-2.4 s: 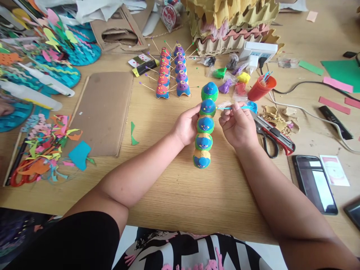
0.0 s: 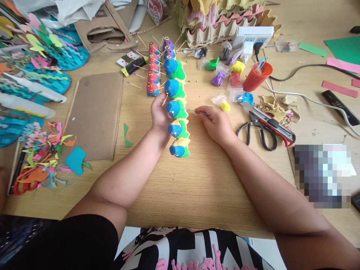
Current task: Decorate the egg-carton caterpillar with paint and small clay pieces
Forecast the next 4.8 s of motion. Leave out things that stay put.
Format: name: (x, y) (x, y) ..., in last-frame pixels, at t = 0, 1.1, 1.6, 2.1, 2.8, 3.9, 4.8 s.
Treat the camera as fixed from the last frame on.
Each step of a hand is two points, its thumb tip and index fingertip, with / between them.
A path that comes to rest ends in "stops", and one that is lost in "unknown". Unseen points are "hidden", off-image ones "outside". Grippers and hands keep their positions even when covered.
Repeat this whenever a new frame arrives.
green and blue egg-carton caterpillar: (177, 110) (177, 109) (182, 113) (182, 116) (184, 117) (193, 118) (192, 118)
thin blue sculpting tool: (201, 113) (202, 111) (215, 100) (216, 98) (217, 97) (212, 100) (210, 104)
left hand: (161, 87)/(171, 93) (159, 87)/(171, 91) (172, 90)/(177, 95) (173, 93)/(186, 90) (178, 94)/(190, 91) (187, 95)/(191, 101) (184, 92)/(190, 102)
right hand: (202, 115)/(193, 113) (202, 112)/(195, 110) (221, 94)/(214, 98) (223, 93)/(220, 96) (225, 94)/(221, 95) (220, 93)/(220, 99) (213, 98)/(216, 102)

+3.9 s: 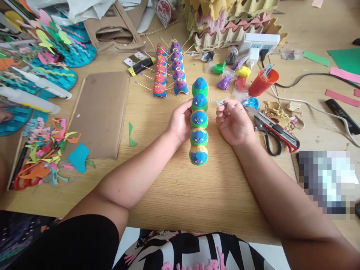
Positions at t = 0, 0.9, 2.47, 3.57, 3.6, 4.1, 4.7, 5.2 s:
thin blue sculpting tool: (220, 103) (217, 108) (225, 106) (219, 111) (219, 111) (228, 109) (235, 109) (232, 109)
left hand: (194, 98)/(199, 104) (191, 95)/(197, 105) (197, 98)/(198, 106) (196, 96)/(197, 105) (197, 95)/(198, 105) (198, 99)/(202, 104) (202, 100)/(206, 105) (203, 101)/(210, 106)
right hand: (228, 98)/(227, 103) (221, 102)/(223, 106) (226, 102)/(229, 107) (217, 107)/(220, 112) (217, 107)/(220, 112) (212, 110)/(215, 111) (220, 105)/(221, 110) (218, 106)/(219, 110)

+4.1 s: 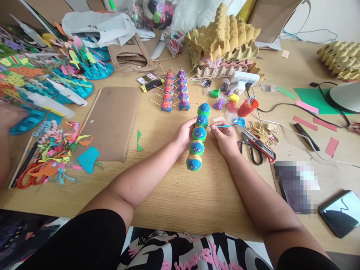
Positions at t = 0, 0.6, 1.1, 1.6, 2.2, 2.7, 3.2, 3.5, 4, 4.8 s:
left hand: (199, 116)/(201, 120) (201, 117)/(204, 121) (202, 118)/(208, 122) (201, 118)/(208, 122) (202, 118)/(208, 120) (202, 118)/(208, 121) (202, 118)/(207, 118) (202, 118)/(207, 118) (202, 118)/(210, 119) (201, 117)/(205, 119)

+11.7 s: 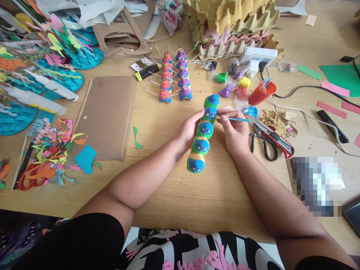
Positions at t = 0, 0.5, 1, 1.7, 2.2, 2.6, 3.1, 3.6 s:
thin blue sculpting tool: (235, 119) (235, 120) (228, 125) (225, 126) stops
left hand: (205, 108)/(210, 110) (204, 107)/(209, 110) (199, 106)/(204, 107) (200, 104)/(203, 108) (200, 106)/(205, 110) stops
right hand: (221, 116)/(224, 119) (223, 116)/(224, 119) (215, 126)/(216, 127) stops

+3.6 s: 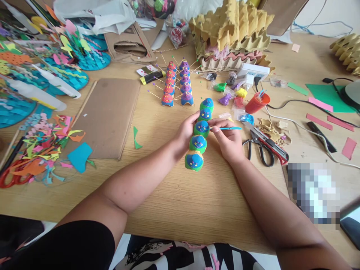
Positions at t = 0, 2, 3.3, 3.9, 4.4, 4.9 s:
green and blue egg-carton caterpillar: (201, 130) (206, 136) (207, 163) stops
thin blue sculpting tool: (225, 128) (230, 126) (222, 143) (220, 148) (206, 140) (231, 140)
left hand: (201, 110)/(206, 115) (209, 112)/(211, 119) (181, 118)/(193, 119) (176, 110)/(202, 108) (174, 108)/(202, 108) (208, 129)/(208, 123)
right hand: (213, 126)/(214, 130) (221, 120)/(218, 118) (210, 141)/(210, 134) (211, 143)/(207, 136) (193, 133)/(191, 131) (221, 129)/(219, 134)

